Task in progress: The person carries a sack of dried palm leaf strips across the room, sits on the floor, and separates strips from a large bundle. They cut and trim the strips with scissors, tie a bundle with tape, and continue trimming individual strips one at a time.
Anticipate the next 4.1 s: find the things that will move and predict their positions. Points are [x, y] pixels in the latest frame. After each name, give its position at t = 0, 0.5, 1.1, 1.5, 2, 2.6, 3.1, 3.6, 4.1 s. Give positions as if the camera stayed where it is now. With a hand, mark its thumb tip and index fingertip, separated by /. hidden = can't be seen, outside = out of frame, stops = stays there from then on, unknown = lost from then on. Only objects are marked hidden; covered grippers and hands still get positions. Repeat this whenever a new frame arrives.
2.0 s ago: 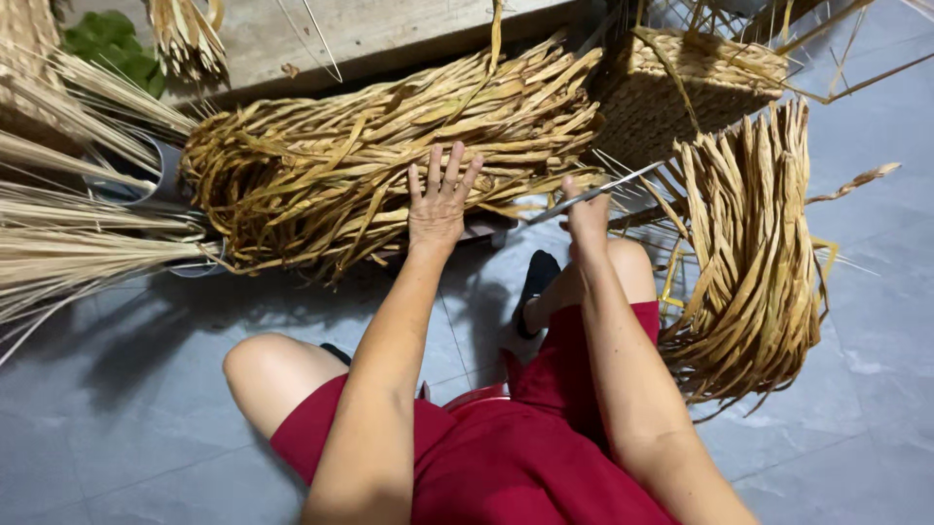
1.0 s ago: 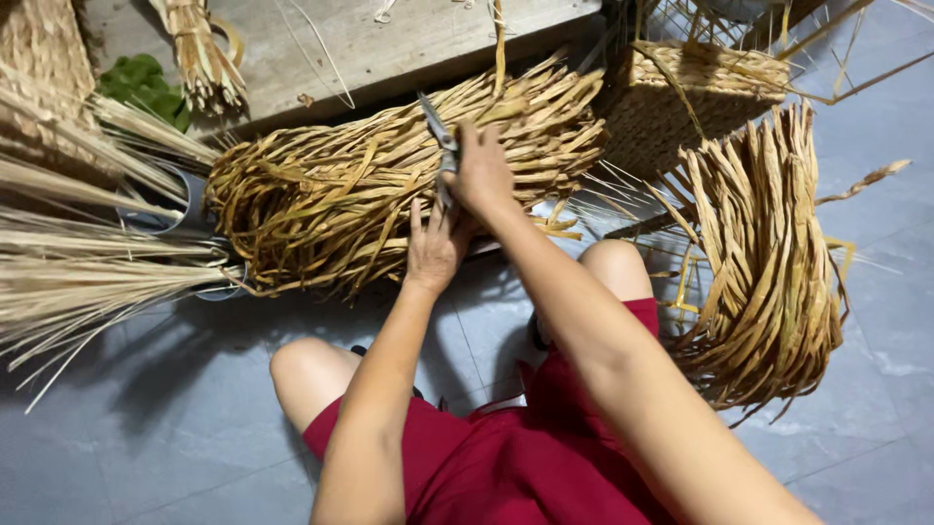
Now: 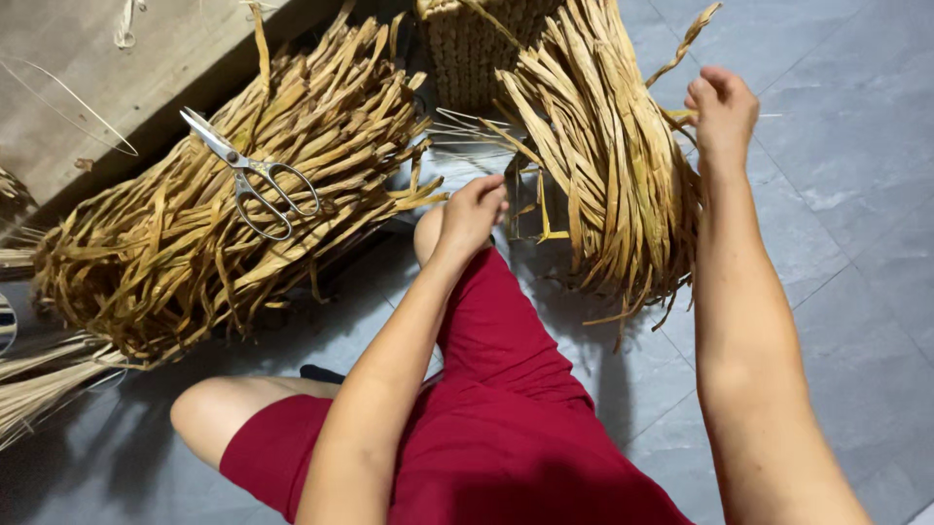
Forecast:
small bundle of golden palm strips: [613, 153] [613, 153] [607, 152] [596, 157] [603, 144] [527, 294] [435, 420] [425, 378] [415, 380]
left hand: [504, 189]/[506, 176] [545, 186]/[535, 188] [597, 138]/[581, 155] [598, 124]/[590, 115] [620, 129]/[630, 75] [523, 289]/[581, 204] [399, 377]/[400, 344] [404, 336]/[400, 311] [403, 340]/[395, 322]
right hand: [697, 70]/[702, 61] [659, 38]/[659, 41] [613, 108]/[615, 90] [581, 140]/[580, 117] [600, 125]/[603, 120] [547, 292]/[537, 280] [391, 361]/[376, 358] [390, 322]/[384, 317] [412, 303]/[411, 294]

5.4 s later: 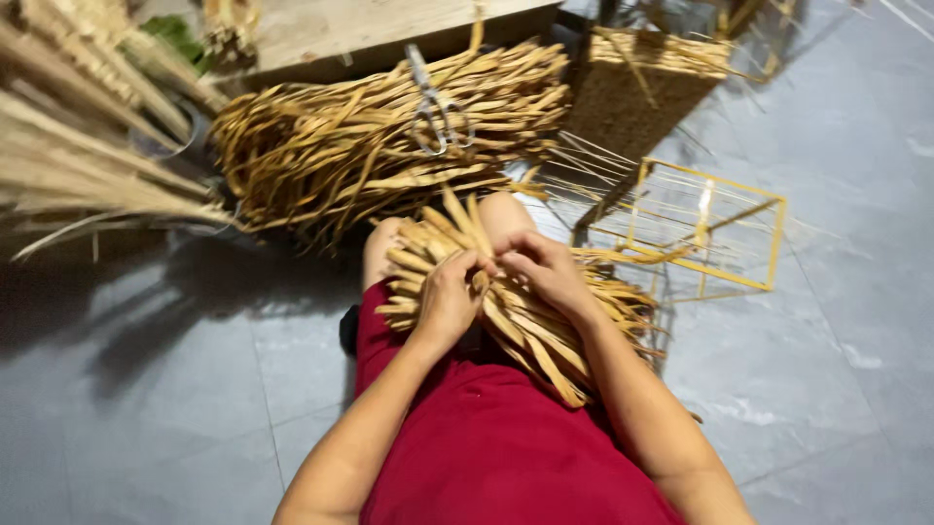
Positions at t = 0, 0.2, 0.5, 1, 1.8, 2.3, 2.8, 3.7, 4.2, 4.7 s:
left hand: [484, 276]/[486, 271] [488, 268]/[491, 262] [490, 268]/[497, 259] [490, 287]/[494, 283] [488, 302]/[500, 289] [486, 306]/[503, 288] [505, 314]/[506, 307] [490, 336]/[495, 334] [470, 270]/[487, 256] [479, 270]/[480, 290]
right hand: [506, 261]/[501, 259] [494, 265]/[487, 256] [492, 254]/[492, 264] [479, 268]/[473, 275] [488, 272]/[486, 276] [500, 249]/[494, 239] [502, 221]/[503, 229] [473, 226]/[476, 234] [485, 264]/[483, 261] [490, 261]/[489, 256]

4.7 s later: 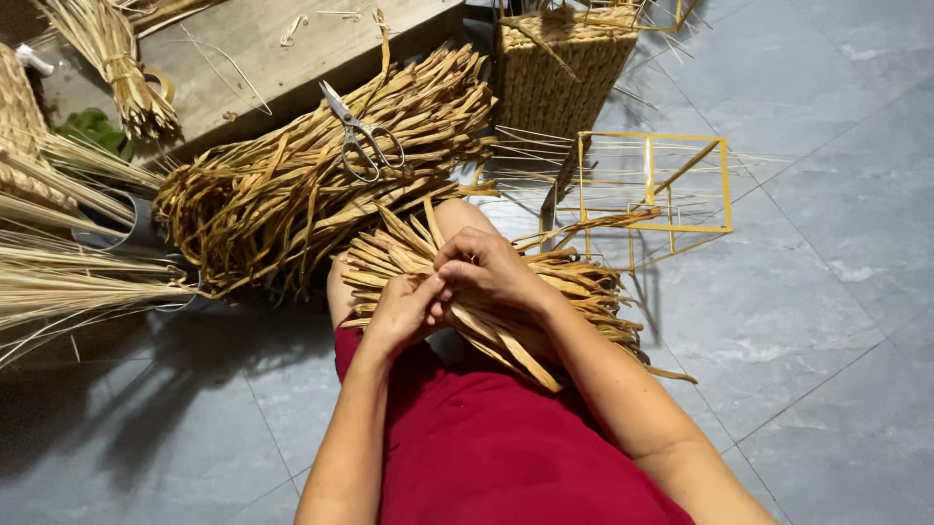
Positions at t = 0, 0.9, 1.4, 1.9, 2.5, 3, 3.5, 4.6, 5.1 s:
small bundle of golden palm strips: [489, 296] [486, 301] [479, 302] [482, 306] [483, 298] [484, 203] [751, 148] [669, 194] [727, 134]
yellow wire basket frame: [645, 190] [645, 190] [645, 190] [645, 190] [645, 190] [645, 190] [645, 190] [629, 204] [678, 148]
left hand: [440, 276]/[447, 295] [433, 270]/[431, 267] [438, 280]/[434, 273] [449, 316]/[449, 303] [457, 331]/[457, 318] [481, 250]/[478, 215] [650, 225]/[637, 181] [592, 266]/[588, 245] [604, 271]/[602, 253]
right hand: [443, 266]/[442, 261] [443, 277]/[435, 270] [439, 272]/[431, 275] [438, 276]/[434, 271] [461, 276]/[479, 266] [575, 349]/[603, 227] [726, 258]/[772, 203] [683, 199]/[685, 187] [741, 144]/[745, 127]

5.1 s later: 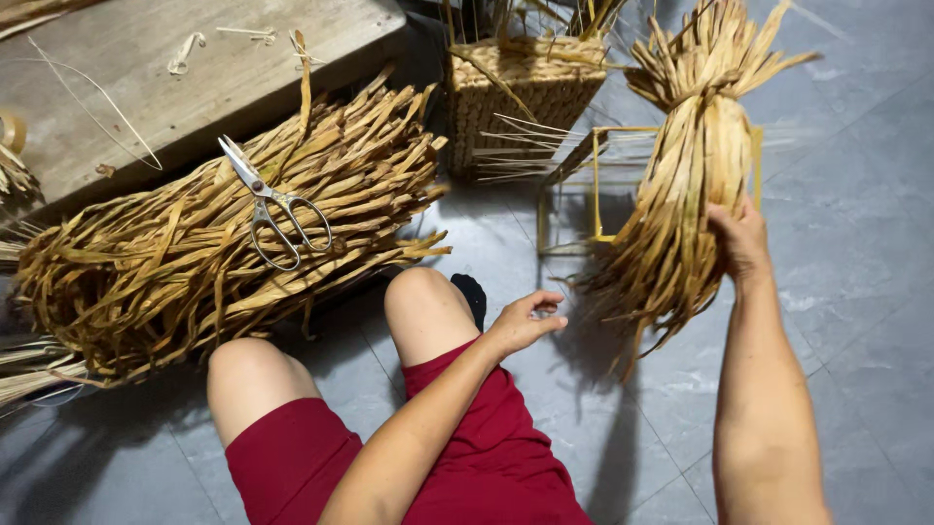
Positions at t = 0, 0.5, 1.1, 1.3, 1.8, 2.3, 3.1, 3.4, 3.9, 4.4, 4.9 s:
small bundle of golden palm strips: [693, 182] [723, 203] [708, 143] [710, 149] [688, 229] stops
yellow wire basket frame: [642, 190] [637, 201] [630, 154] stops
left hand: [562, 323]/[560, 298] [560, 330]/[557, 309] [559, 326]/[554, 310] [559, 324]/[555, 308] [530, 306]/[540, 295] [242, 442]/[247, 426] [206, 440]/[206, 437] [211, 463]/[206, 448] [156, 394]/[157, 390] [128, 371]/[125, 364] [130, 249]/[127, 240]
right hand: [707, 200]/[712, 177] [750, 199]/[748, 184] [727, 129]/[741, 108] [738, 145]/[760, 129] [614, 249]/[605, 236] [528, 333]/[534, 327] [427, 471]/[436, 452] [419, 460]/[428, 444] [400, 397]/[405, 384] [334, 324]/[326, 323] [321, 253]/[314, 211]

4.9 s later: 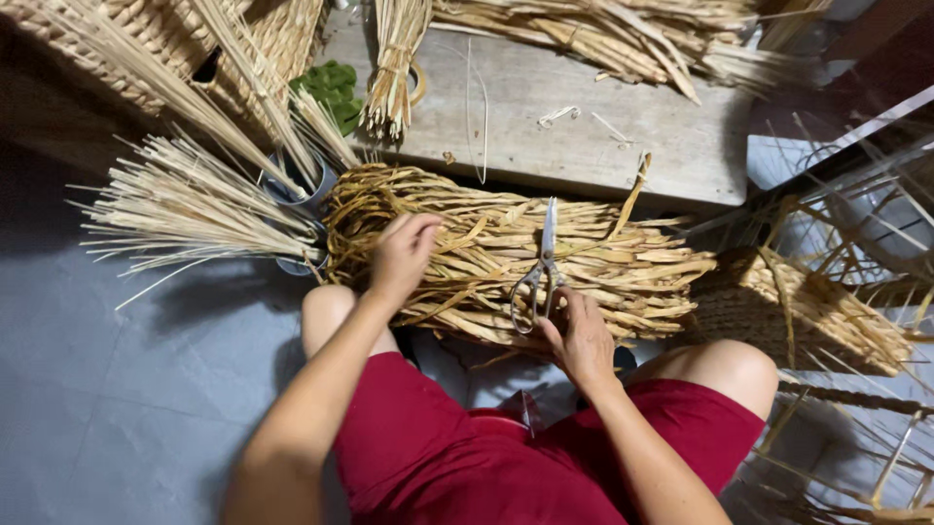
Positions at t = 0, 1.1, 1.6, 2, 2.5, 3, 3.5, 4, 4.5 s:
metal scissors: [546, 268] [539, 270] [541, 271] [542, 272] [543, 274] [543, 277] [545, 273] [551, 285] [557, 296]
tied bundle of pale strips: [395, 61] [395, 61] [395, 61] [397, 24] outside outside outside outside hidden
roll of yellowish tape: [414, 83] [414, 83] [414, 83] [414, 83] [414, 83] [414, 83] [429, 57] outside hidden
left hand: [431, 225]/[435, 218] [320, 263]/[322, 252] [308, 260]/[284, 239] [416, 115]/[366, 75] [466, 15]/[459, 7] [563, 48]/[554, 23] [422, 87]/[414, 79] outside [764, 73]/[746, 81]
right hand: [539, 320]/[561, 288] [533, 310]/[556, 263] [535, 311]/[555, 264] [536, 314]/[555, 264] [532, 320]/[548, 268] [532, 325]/[547, 273] [531, 321]/[546, 271] [518, 318]/[532, 284] [555, 318]/[549, 275]

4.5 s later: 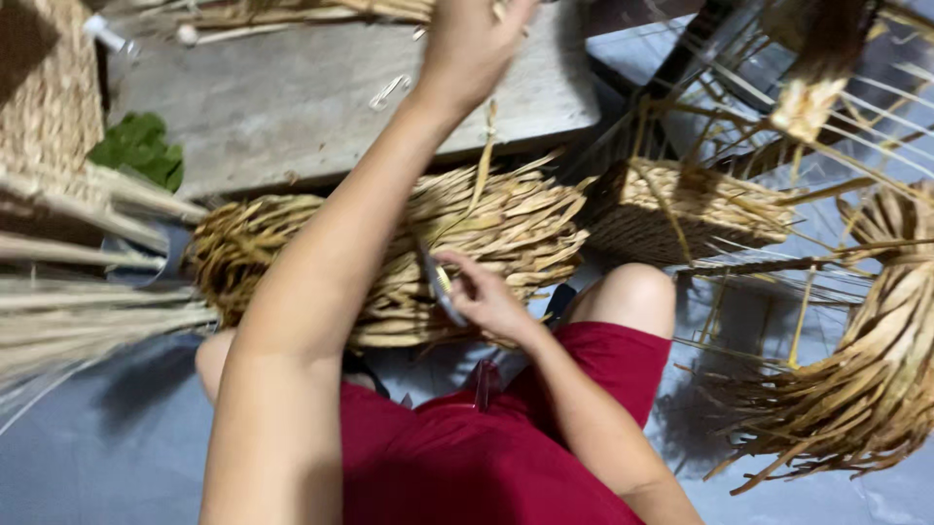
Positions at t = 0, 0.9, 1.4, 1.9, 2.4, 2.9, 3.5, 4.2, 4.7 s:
metal scissors: [439, 281] [550, 300] [562, 306] [516, 300] [514, 343] [483, 388] [459, 427] [422, 428] [409, 444]
single palm leaf strip: hidden hidden [428, 232] [455, 360] [483, 360] [391, 421] [372, 445] [370, 444] [363, 440]
left hand: outside/[528, 2] [423, 293]/[424, 286] [435, 253]/[430, 250] [440, 399]/[446, 380] [416, 386]/[421, 364] [384, 402]/[381, 376] [355, 440]/[357, 408] [357, 426]/[356, 408] [350, 433]/[343, 418]
right hand: [456, 297]/[437, 257] [547, 336]/[553, 283] [545, 318]/[543, 285] [487, 313]/[500, 279] [483, 380]/[487, 337] [458, 424]/[456, 378] [446, 471]/[445, 397] [407, 469]/[413, 396] [394, 486]/[398, 414]

